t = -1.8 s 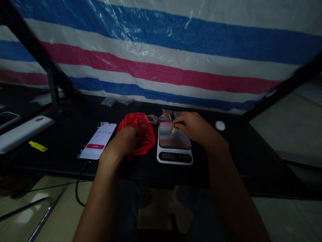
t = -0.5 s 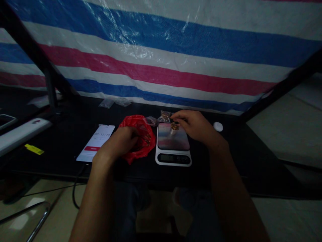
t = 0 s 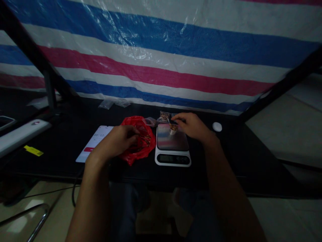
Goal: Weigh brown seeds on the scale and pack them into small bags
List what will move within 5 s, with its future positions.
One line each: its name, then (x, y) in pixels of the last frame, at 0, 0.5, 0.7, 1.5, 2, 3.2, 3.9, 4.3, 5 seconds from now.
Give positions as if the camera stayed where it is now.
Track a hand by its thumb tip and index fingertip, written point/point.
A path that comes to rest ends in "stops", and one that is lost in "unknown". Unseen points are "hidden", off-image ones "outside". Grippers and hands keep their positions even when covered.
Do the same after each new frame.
left hand: (136, 137)/(140, 137) (138, 136)/(140, 137) (138, 136)/(141, 136) (142, 135)/(143, 136) (156, 130)/(160, 131) (173, 125)/(179, 129) (171, 124)/(179, 123) (159, 120)/(159, 113) (155, 126)/(149, 117)
right hand: (176, 121)/(169, 121) (170, 125)/(166, 127) (172, 124)/(166, 125) (175, 124)/(173, 126) (175, 120)/(174, 124) (179, 127)/(177, 128) (181, 133)/(180, 133) (183, 134)/(181, 136) (176, 130)/(174, 131)

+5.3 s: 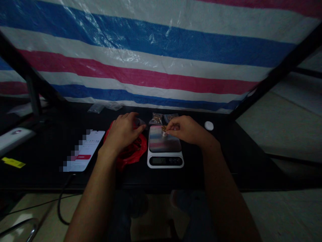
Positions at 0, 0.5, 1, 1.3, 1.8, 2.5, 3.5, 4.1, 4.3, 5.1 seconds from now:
small clear plastic cup: (165, 132) (165, 132) (165, 132) (165, 131) (166, 130) (163, 128) (160, 122) (166, 134) stops
small clear zip bag: (140, 122) (134, 114) (153, 127) (155, 126) (156, 126) (157, 128) (154, 123) (147, 121) (147, 121) (150, 124)
left hand: (144, 125)/(139, 115) (140, 110)/(128, 92) (160, 138)/(156, 110) (159, 138)/(155, 111) (157, 133)/(154, 115) (162, 137)/(160, 117) (161, 130)/(155, 106) (158, 124)/(146, 102) (156, 125)/(144, 102) (159, 133)/(151, 103)
right hand: (168, 132)/(165, 134) (174, 141)/(171, 141) (166, 127)/(162, 126) (162, 123)/(156, 124) (167, 134)/(164, 128) (164, 132)/(157, 125) (162, 123)/(154, 112) (168, 139)/(162, 128) (164, 146)/(161, 146) (156, 122)/(154, 125)

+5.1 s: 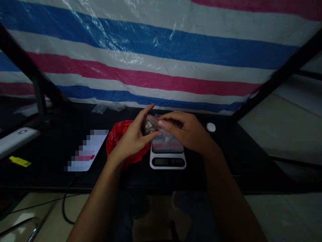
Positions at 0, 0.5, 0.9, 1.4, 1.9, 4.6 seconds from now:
small clear zip bag: (153, 125) (153, 124) (161, 130) (158, 129) (160, 130) (187, 129)
left hand: (162, 134)/(155, 105) (162, 134)/(157, 112) (155, 122)/(155, 121) (155, 120)/(153, 122) (161, 123)/(159, 125) unknown
right hand: (159, 123)/(157, 126) (164, 128)/(164, 122) (170, 123)/(170, 125) (168, 123)/(168, 125) (165, 125)/(165, 127) unknown

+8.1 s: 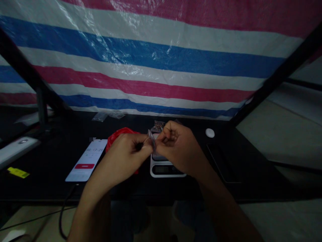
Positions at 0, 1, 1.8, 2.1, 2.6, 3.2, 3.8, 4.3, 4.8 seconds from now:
small clear zip bag: (185, 136) (185, 136) (185, 136) (182, 137) (184, 135) (184, 122) (162, 129) (158, 135) (158, 136)
small clear zip bag: (152, 140) (140, 130) (122, 142) (122, 140) (130, 136) (142, 127) hidden hidden hidden
left hand: (149, 143)/(141, 156) (146, 136)/(145, 132) (121, 145)/(115, 141) (120, 145)/(118, 140) (125, 141)/(128, 137) (155, 126)/(155, 114) (161, 128)/(159, 133) (164, 137)/(159, 141) (161, 134)/(157, 143)
right hand: (158, 143)/(169, 139) (174, 122)/(178, 122) (181, 119)/(182, 120) (181, 128)/(179, 123) (182, 137)/(179, 135) (181, 125)/(182, 119) (161, 137)/(162, 125) (160, 139)/(160, 146) (164, 137)/(165, 143)

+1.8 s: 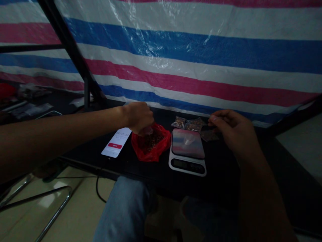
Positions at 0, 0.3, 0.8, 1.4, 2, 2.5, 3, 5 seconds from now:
small clear zip bag: (209, 135) (205, 136) (207, 135) (212, 120) (189, 124) (184, 129) (185, 130) (151, 131)
small clear zip bag: (146, 131) (145, 129) (153, 126) (165, 120) hidden hidden hidden (168, 120)
left hand: (146, 133)/(142, 129) (146, 133)/(144, 128) (150, 130)/(153, 127) (178, 121)/(179, 109) (187, 122)/(184, 127) (191, 131)/(184, 135) (189, 128)/(183, 137) (157, 134)/(149, 130)
right hand: (210, 117)/(211, 118) (206, 127)/(203, 121) (204, 136)/(200, 134) (208, 123)/(209, 117) (187, 132)/(189, 120) (186, 133)/(185, 139) (190, 132)/(190, 138) (205, 119)/(202, 120)

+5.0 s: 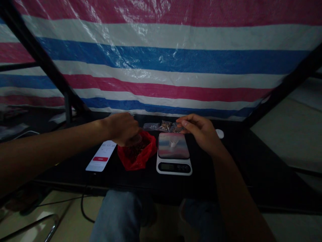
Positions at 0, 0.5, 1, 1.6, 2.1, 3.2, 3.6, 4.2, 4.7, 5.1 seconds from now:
small clear zip bag: (133, 140) (146, 132) (154, 126) (153, 127) stops
small clear zip bag: (177, 128) (177, 128) (182, 126) (177, 122) (161, 131) (163, 142) (147, 131) (140, 136) (135, 139) (136, 139)
right hand: (180, 122)/(179, 124) (185, 124)/(182, 122) (187, 135)/(182, 131) (185, 128)/(183, 122) (164, 138)/(165, 137) (170, 142)/(174, 149) (172, 128)/(173, 135) (178, 124)/(181, 132) (179, 125)/(183, 133) (181, 123)/(186, 132)

